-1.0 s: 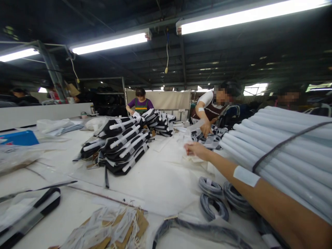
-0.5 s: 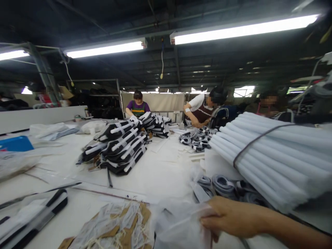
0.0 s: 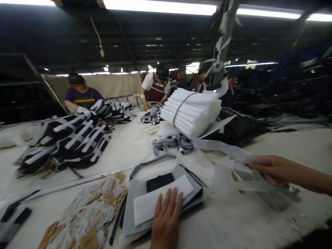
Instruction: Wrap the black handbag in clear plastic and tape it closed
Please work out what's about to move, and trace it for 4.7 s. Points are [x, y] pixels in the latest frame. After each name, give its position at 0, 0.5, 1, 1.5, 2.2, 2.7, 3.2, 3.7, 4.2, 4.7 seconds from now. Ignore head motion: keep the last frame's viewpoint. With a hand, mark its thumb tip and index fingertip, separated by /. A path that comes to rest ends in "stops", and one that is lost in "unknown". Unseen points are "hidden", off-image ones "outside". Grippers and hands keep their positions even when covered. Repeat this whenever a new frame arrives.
black handbag with white foam padding: [162, 196] [162, 196] [162, 196] [162, 196] [161, 195] [155, 193] [151, 189] [163, 190] [159, 193] [159, 193]
clear plastic strip: [233, 178] [280, 201] [256, 222] [229, 215] [221, 217] [234, 217] [207, 226] [221, 216] [231, 207] [231, 207]
clear plastic strip: hidden hidden hidden hidden hidden hidden hidden hidden [243, 169] [249, 178]
left hand: [175, 207]/[182, 193] [175, 208]/[182, 195] [176, 209]/[183, 195] [177, 208]/[183, 195] [178, 210]/[182, 195] [164, 206]/[172, 188] [161, 197]/[163, 179] [177, 205]/[189, 193] [178, 206]/[189, 193] [177, 206]/[186, 193]
right hand: [248, 165]/[246, 169] [292, 125]/[275, 126] [214, 177]/[205, 169] [212, 188]/[204, 193] [205, 185]/[203, 190] [210, 185]/[205, 189] [185, 196]/[180, 195] [235, 211]/[223, 199] [251, 186]/[240, 186] [248, 162]/[241, 154]

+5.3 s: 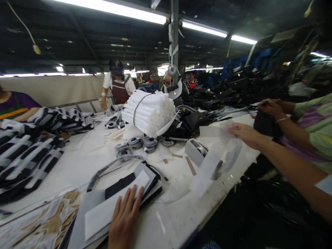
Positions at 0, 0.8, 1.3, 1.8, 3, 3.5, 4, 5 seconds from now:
black handbag with white foam padding: [117, 203] [117, 203] [117, 203] [112, 197] [126, 201] [131, 207] stops
clear plastic strip: [176, 190] [176, 190] [171, 198] [158, 215] [149, 231] [150, 169] [148, 174] [148, 178]
clear plastic strip: [218, 149] [208, 149] [207, 151] hidden hidden hidden hidden hidden
right hand: [225, 129]/[222, 129] [204, 136]/[205, 136] [189, 192]/[179, 186] [165, 226]/[160, 209] [152, 223]/[144, 217] [144, 168]/[144, 170] [137, 171]/[141, 168] [143, 180]/[141, 182]

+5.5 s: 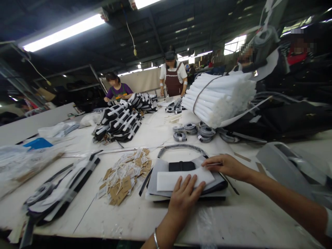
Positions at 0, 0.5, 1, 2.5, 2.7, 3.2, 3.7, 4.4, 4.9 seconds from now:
clear plastic strip: [204, 172] [205, 177] [212, 188] [211, 210] [210, 214] [211, 216] [211, 218] [210, 220] [211, 226]
left hand: [197, 192]/[205, 184] [196, 191]/[202, 182] [201, 194]/[208, 187] [198, 195]/[207, 186] [198, 196]/[207, 186] [199, 204]/[206, 184] [202, 196]/[206, 185] [205, 201]/[207, 184] [203, 194]/[207, 186]
right hand: [207, 167]/[202, 165] [217, 190]/[200, 182] [204, 173]/[203, 177] [225, 204]/[213, 199] [225, 208]/[213, 203] [225, 209]/[213, 203] [227, 225]/[215, 216] [214, 191]/[207, 183] [221, 240]/[208, 217]

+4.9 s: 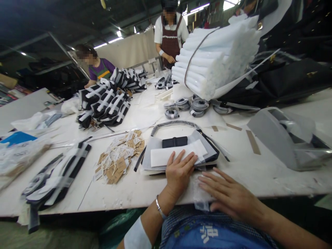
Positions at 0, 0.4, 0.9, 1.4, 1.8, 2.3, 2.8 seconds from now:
clear plastic strip: [201, 188] [203, 186] [210, 195] [198, 157] [200, 152] [198, 147] [199, 148]
right hand: [209, 197]/[198, 183] [213, 196]/[199, 196] [223, 217]/[207, 212] [202, 150]/[191, 151] [192, 144]/[191, 147] [192, 144]/[193, 140] [195, 139]/[193, 138]

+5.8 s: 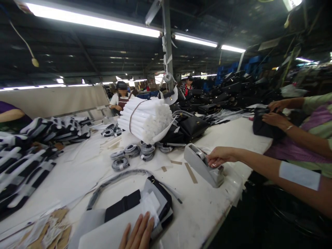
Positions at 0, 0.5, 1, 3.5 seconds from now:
piece of clear tape: [206, 160] [212, 155] [228, 181] [149, 195]
right hand: [203, 157]/[208, 162] [216, 153]/[217, 158] [229, 180]/[226, 183] [147, 201]/[145, 190]

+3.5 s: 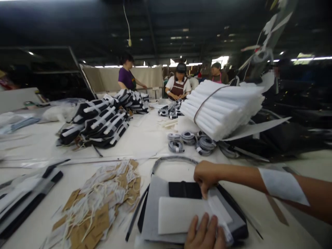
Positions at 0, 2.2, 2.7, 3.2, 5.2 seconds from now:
black handbag with white foam padding: [191, 211] [191, 211] [188, 212] [192, 209] [180, 190]
clear plastic strip: [220, 211] [220, 211] [217, 218] [221, 221] [210, 179]
right hand: [206, 201]/[204, 188] [205, 187]/[196, 181] [221, 242]/[210, 217] outside [296, 186]/[276, 166]

